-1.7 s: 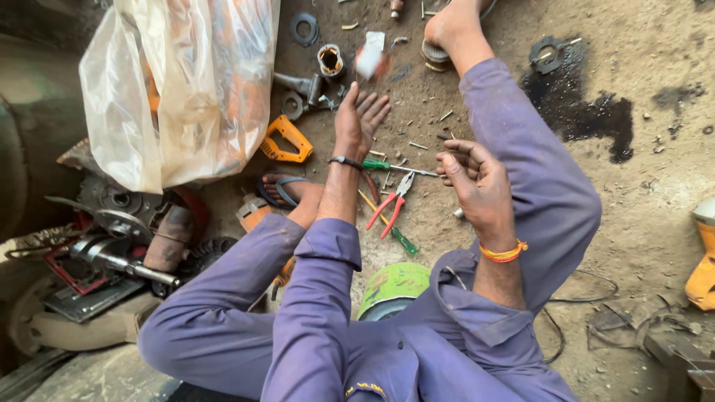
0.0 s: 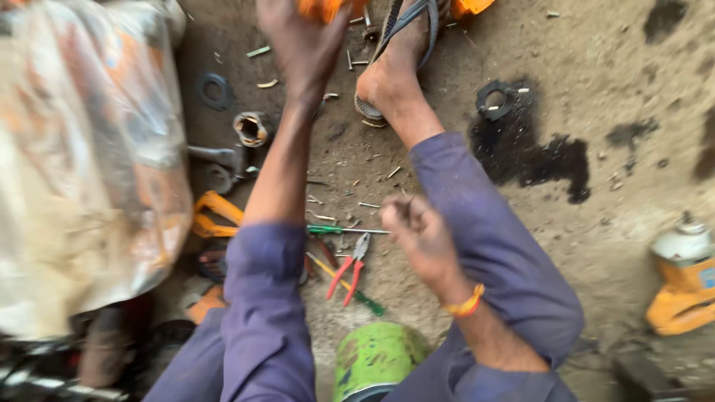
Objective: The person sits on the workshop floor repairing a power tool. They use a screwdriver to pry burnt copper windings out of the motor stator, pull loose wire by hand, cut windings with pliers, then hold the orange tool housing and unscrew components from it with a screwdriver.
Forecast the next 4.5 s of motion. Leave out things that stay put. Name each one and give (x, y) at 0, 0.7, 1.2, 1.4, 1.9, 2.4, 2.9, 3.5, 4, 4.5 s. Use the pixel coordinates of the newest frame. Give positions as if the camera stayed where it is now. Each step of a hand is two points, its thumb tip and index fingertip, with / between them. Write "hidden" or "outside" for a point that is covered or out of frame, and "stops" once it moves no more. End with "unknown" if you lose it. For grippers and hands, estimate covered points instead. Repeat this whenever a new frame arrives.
orange plastic motor housing: (326, 7) (355, 307) (365, 300) (371, 304) (375, 288) (359, 285) (361, 280) (363, 271) (357, 284) (353, 294)
left hand: (347, 3)/outside (306, 311)/(312, 275) (317, 278)/(335, 257) (320, 278)/(335, 275) (346, 356)/(327, 346) (358, 337)/(346, 317) stops
right hand: (384, 209)/(380, 203) (347, 245)/(320, 267) (370, 244)/(324, 270) (369, 248)/(324, 281) (382, 242)/(330, 264) (371, 238)/(316, 266) (365, 237)/(323, 256) (369, 236)/(330, 242) (366, 238)/(322, 252) (360, 238)/(322, 265)

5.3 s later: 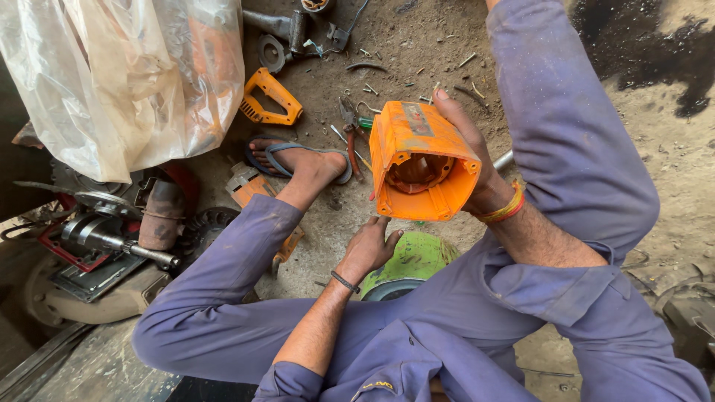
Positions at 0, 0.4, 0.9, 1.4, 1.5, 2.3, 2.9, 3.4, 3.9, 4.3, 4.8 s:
orange plastic motor housing: (422, 160) (423, 159) (421, 159) (409, 157) (406, 154) (391, 161) (465, 139) (502, 60) (491, 64) (528, 66) (418, 150)
green-handled screwdriver with yellow shaft: (363, 161) (363, 161) (363, 161) (363, 161) (363, 161) (363, 161) (363, 161) (371, 187) (382, 194) (393, 216) (319, 199)
pliers with bright red handles: (388, 190) (388, 190) (388, 190) (388, 190) (388, 190) (388, 190) (388, 190) (388, 190) (423, 182) (402, 174) (402, 174)
left hand: (400, 233)/(389, 214) (400, 233)/(389, 215) (399, 233)/(388, 217) (399, 235)/(388, 219) (400, 234)/(388, 218) (402, 230)/(390, 216) (402, 230)/(391, 217) (383, 170)/(378, 181) (401, 182)/(395, 189) (413, 206)/(415, 204) (347, 218)/(338, 198)
right hand: (442, 91)/(410, 119) (444, 93)/(405, 120) (441, 93)/(394, 120) (438, 96)/(396, 117) (438, 93)/(395, 114) (414, 106)/(391, 142) (522, 61)/(426, 78) outside outside outside (382, 138)/(410, 108)

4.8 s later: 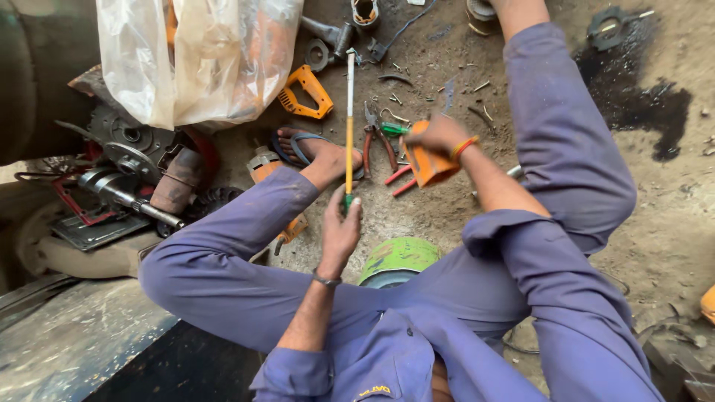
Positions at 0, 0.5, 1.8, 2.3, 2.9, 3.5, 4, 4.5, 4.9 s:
orange plastic motor housing: (430, 154) (420, 214) (377, 192) (534, 218) outside outside (374, 172) outside (29, 171)
green-handled screwdriver with yellow shaft: (350, 151) (416, 146) (454, 115) stops
green-handled screwdriver with bare steel shaft: (399, 131) (399, 131) (300, 130) (241, 111) (225, 150) (137, 169) (294, 161) outside hidden
left hand: (359, 200)/(353, 182) (415, 191)/(414, 177) (297, 177)/(302, 178) (265, 155)/(288, 160) (212, 135)/(229, 128) (146, 143)/(180, 156) (311, 162)/(370, 124) outside (49, 187)/(60, 139)
right hand: (400, 139)/(427, 121) (420, 102)/(407, 122) (383, 163)/(375, 142) (586, 198)/(551, 164) outside outside (479, 122)/(478, 104) (486, 105)/(527, 84) (419, 117)/(431, 105)

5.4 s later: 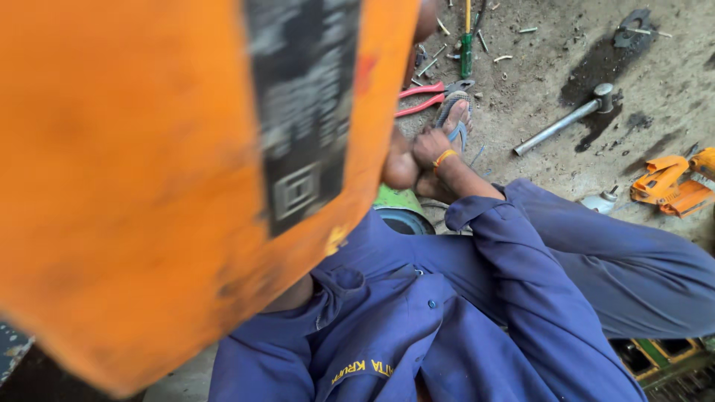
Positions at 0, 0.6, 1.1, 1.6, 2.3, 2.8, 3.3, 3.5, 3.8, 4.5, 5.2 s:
orange plastic motor housing: (190, 168) (216, 127) hidden hidden hidden hidden outside outside outside outside outside
green-handled screwdriver with bare steel shaft: hidden hidden hidden hidden hidden hidden outside outside (313, 13) (381, 37) outside
left hand: (122, 145)/(174, 24) (181, 106)/(237, 31) (566, 54)/(593, 48) (520, 62)/(535, 62) (573, 40)/(572, 56) (537, 9)/(551, 35) outside outside unknown
right hand: (410, 145)/(413, 147) (408, 137)/(410, 135) (409, 131)/(411, 126) (412, 135)/(413, 126) (422, 152)/(422, 141) (430, 154)/(431, 141) outside outside outside outside outside

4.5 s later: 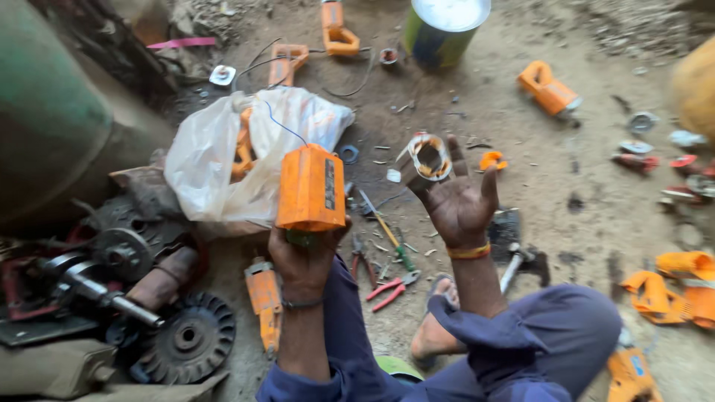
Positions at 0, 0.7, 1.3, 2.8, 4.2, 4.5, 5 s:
orange plastic motor housing: (312, 190) (342, 168) (362, 180) (357, 180) (357, 179) (357, 179) (362, 184)
green-handled screwdriver with bare steel shaft: (293, 236) (324, 209) (329, 208) (323, 208) stops
cylindrical steel motor stator: (430, 157) (485, 206) (513, 228) (519, 241) (481, 205) (462, 196) hidden
left hand: (281, 208)/(307, 181) (313, 186)/(342, 167) (332, 187)/(360, 174) (326, 190)/(352, 174) (324, 188)/(351, 173) (322, 189)/(352, 173) (327, 193)/(353, 180)
right hand: (482, 175)/(440, 148) (512, 179)/(464, 198) (531, 189)/(497, 225) (548, 192)/(501, 235) (519, 182)/(471, 180) (490, 179)/(461, 178) (454, 197)/(429, 196)

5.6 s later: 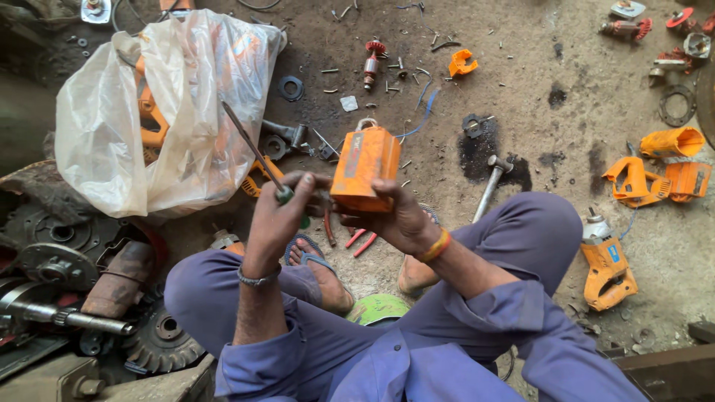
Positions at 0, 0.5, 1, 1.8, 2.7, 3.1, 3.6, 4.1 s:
orange plastic motor housing: (366, 169) (524, 106) (538, 118) (506, 140) (493, 146) (502, 141) (499, 144) hidden
green-handled screwdriver with bare steel shaft: (264, 163) (380, 180) (442, 192) (427, 189) (425, 200) (414, 197) stops
left hand: (311, 181)/(325, 184) (366, 209)/(367, 187) (423, 227)/(421, 197) (410, 228)/(417, 194) (420, 222)/(413, 212) (409, 199)/(411, 208) (417, 217)/(394, 217) (420, 210)/(398, 219)
right hand: (377, 183)/(342, 181) (582, 128)/(503, 89) (594, 131)/(521, 111) (557, 133)/(501, 133) (533, 142)/(483, 137) (542, 134)/(495, 132) (531, 140)/(499, 128) unknown

